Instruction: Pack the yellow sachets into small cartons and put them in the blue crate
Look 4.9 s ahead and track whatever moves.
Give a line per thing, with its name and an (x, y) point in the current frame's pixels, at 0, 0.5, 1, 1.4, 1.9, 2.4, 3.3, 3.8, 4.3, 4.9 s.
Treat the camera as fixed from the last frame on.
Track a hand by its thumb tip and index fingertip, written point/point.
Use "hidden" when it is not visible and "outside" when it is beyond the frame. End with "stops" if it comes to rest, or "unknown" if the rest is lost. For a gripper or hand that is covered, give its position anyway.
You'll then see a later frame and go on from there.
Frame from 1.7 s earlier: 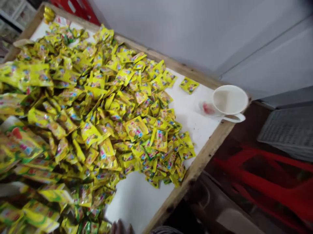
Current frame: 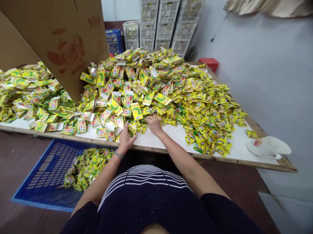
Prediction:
small yellow carton: (131, 129) (138, 131) (138, 129) (140, 134) (134, 135) (133, 140) (139, 144) (143, 140) (141, 141) (139, 144)
bunch of yellow sachets: hidden (147, 120) (147, 122) (147, 124) (141, 126) (135, 131) (142, 133) hidden hidden hidden
left hand: (136, 133)/(129, 121) (136, 131)/(134, 126) (140, 133)/(138, 126) (145, 134)/(143, 131) (136, 129)/(134, 127) (135, 133)/(133, 133) (142, 137)/(140, 134) (144, 132)/(143, 128) (141, 133)/(140, 130) (139, 135)/(137, 133)

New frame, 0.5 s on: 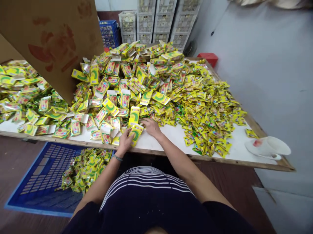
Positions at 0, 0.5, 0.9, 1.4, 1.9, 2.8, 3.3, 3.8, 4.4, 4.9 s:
small yellow carton: (135, 133) (136, 131) (138, 136) (131, 138) (130, 144) (137, 148) (141, 144) (139, 146) (137, 149) (140, 151)
bunch of yellow sachets: (145, 122) (145, 124) (145, 126) (139, 128) (133, 134) (140, 136) hidden hidden hidden hidden
left hand: (133, 134)/(132, 128) (138, 136)/(136, 127) (143, 137)/(141, 133) (134, 132)/(132, 129) (133, 137)/(130, 135) (140, 141)/(138, 137) (142, 136)/(141, 131) (139, 138)/(137, 133) (137, 140)/(135, 136) (140, 143)/(138, 138)

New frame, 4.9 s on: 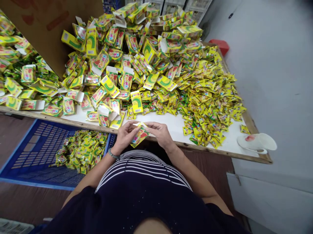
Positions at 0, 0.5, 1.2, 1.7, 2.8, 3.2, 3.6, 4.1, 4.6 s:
small yellow carton: (136, 101) (136, 101) (136, 101) (136, 101) (133, 103) (138, 109) (140, 123) (142, 125) (140, 127)
bunch of yellow sachets: hidden hidden hidden hidden (145, 105) (158, 117) (150, 113) (144, 115) (146, 117)
left hand: (141, 128)/(139, 123) (140, 130)/(139, 124) (139, 129)/(139, 122) (138, 127)/(140, 122) (134, 108)/(126, 105) (138, 110)/(134, 107) (142, 121)/(139, 120) (146, 121)/(146, 118) (144, 123)/(142, 120)
right hand: (143, 128)/(141, 124) (144, 131)/(143, 126) (145, 129)/(143, 127) (144, 134)/(143, 126) (148, 105)/(145, 104) (161, 115)/(161, 118) (155, 110)/(155, 111) (147, 110)/(146, 113) (148, 115)/(147, 118)

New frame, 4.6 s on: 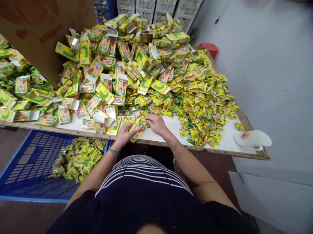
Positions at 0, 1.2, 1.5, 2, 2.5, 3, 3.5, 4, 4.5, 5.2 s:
small yellow carton: (136, 133) (133, 135) (134, 134) (133, 137) (133, 135) (133, 138) (131, 141) hidden hidden hidden
bunch of yellow sachets: hidden hidden hidden hidden hidden hidden hidden (134, 119) (142, 120) (137, 132)
left hand: (140, 129)/(138, 125) (136, 131)/(133, 126) (137, 130)/(134, 125) (134, 129)/(132, 120) (135, 131)/(132, 124) (134, 131)/(130, 125) (133, 131)/(131, 126) (101, 132)/(98, 131) (134, 124)/(132, 123) (137, 127)/(135, 129)
right hand: (143, 120)/(143, 123) (138, 123)/(139, 127) (138, 122)/(135, 128) (134, 128)/(133, 128) (137, 127)/(136, 127) (135, 128)/(135, 128) (136, 135)/(133, 131) (138, 116)/(134, 115) (144, 120)/(143, 118) (137, 130)/(138, 129)

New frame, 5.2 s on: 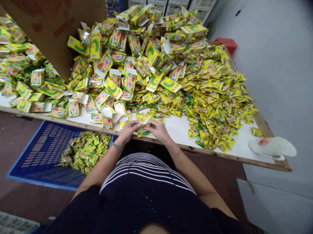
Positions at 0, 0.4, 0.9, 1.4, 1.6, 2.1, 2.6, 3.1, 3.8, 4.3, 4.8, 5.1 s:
small yellow carton: hidden hidden (120, 119) (137, 127) (138, 130) (138, 134) (138, 136) (138, 134) (137, 137) (135, 140) (92, 138) hidden
bunch of yellow sachets: (143, 129) (142, 132) (151, 120) (147, 116) (148, 119) (143, 124) hidden hidden hidden hidden hidden hidden
left hand: (144, 124)/(142, 126) (138, 126)/(134, 124) (123, 121)/(115, 118) (137, 122)/(136, 123) (138, 126)/(139, 126) (143, 132)/(142, 126) (143, 132)/(143, 127) (139, 126)/(135, 119) (140, 130)/(134, 123) (137, 131)/(135, 125) (99, 132)/(93, 131) (136, 120)/(127, 118)
right hand: (143, 127)/(145, 126) (143, 131)/(143, 129) (149, 121)/(149, 118) (149, 115)/(149, 112) (148, 120)/(146, 117) (145, 123)/(144, 126) (143, 127)/(143, 130) (143, 127)/(141, 125) (140, 128)/(140, 128) (142, 133)/(138, 131) (139, 117)/(136, 115) (141, 121)/(142, 118)

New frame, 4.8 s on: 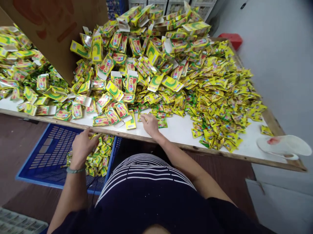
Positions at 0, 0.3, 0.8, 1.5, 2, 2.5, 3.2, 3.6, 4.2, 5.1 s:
small yellow carton: (131, 121) (129, 118) (136, 122) (147, 128) (148, 132) (150, 136) (144, 136) (144, 136) (140, 137) (139, 140)
bunch of yellow sachets: (141, 118) (144, 121) (151, 113) (160, 120) (153, 121) (151, 123) (149, 124) hidden hidden hidden
left hand: (101, 134)/(96, 133) (138, 121)/(129, 119) unknown
right hand: (140, 118)/(138, 116) (142, 122)/(144, 119) (151, 112)/(152, 111) (160, 117)/(164, 121) (158, 120)/(156, 119) (150, 124)/(149, 119) (151, 128)/(151, 119) (149, 126)/(149, 118) (145, 128)/(143, 123) (146, 131)/(141, 130)

